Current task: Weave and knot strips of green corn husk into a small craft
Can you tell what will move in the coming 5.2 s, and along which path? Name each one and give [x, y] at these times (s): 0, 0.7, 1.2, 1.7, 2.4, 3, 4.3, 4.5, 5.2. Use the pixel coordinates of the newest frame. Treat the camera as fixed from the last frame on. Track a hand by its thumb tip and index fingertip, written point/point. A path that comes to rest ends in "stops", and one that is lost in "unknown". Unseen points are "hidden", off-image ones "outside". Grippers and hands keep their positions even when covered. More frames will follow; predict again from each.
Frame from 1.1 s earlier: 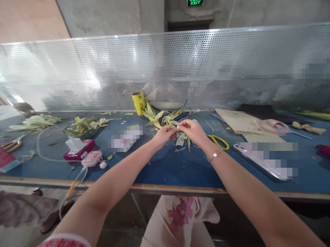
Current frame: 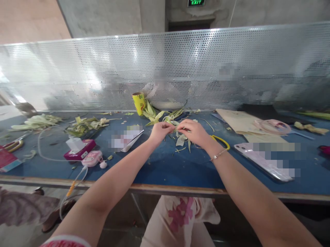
right hand: [179, 130]/[177, 132] [179, 127]/[178, 128] [182, 124]/[182, 124] [178, 126]/[178, 126] [177, 129]/[178, 128] [177, 131]/[180, 129] [174, 127]/[179, 127] [174, 128]/[179, 128] [175, 131]/[178, 130]

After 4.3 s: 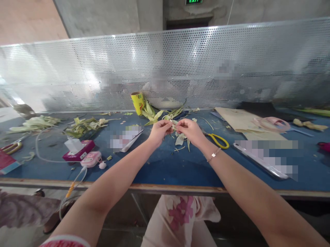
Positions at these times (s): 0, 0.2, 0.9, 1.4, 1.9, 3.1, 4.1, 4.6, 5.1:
left hand: [175, 122]/[171, 124] [175, 123]/[172, 124] [177, 129]/[174, 129] [175, 129]/[172, 130] [175, 131]/[172, 129] [170, 128]/[175, 122] [176, 127]/[173, 125] [174, 127]/[173, 126] [172, 126]/[173, 125]

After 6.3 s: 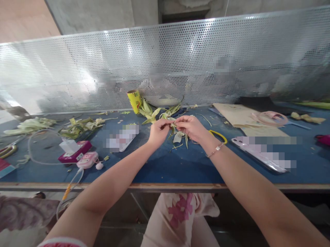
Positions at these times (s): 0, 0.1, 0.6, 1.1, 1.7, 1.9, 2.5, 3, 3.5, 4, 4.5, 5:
left hand: [168, 125]/[174, 123] [169, 126]/[174, 123] [173, 125]/[174, 122] [173, 124]/[172, 123] [171, 125]/[174, 123] [169, 128]/[174, 123] [174, 129]/[176, 124] [176, 125]/[171, 119] stops
right hand: [174, 125]/[176, 122] [174, 124]/[176, 122] [175, 124]/[177, 121] [174, 125]/[176, 122] [173, 125]/[177, 123] [174, 124]/[178, 122] [175, 122]/[179, 121] [174, 120]/[178, 119] stops

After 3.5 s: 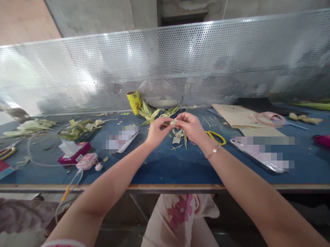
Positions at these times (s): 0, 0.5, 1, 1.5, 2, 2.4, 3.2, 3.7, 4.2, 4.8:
left hand: [175, 126]/[175, 122] [174, 127]/[175, 121] [175, 126]/[174, 122] [176, 126]/[171, 121] [177, 127]/[170, 122] [175, 127]/[170, 126] [175, 128]/[171, 123] [169, 119]/[172, 121] [173, 122]/[172, 121] [174, 123]/[173, 121]

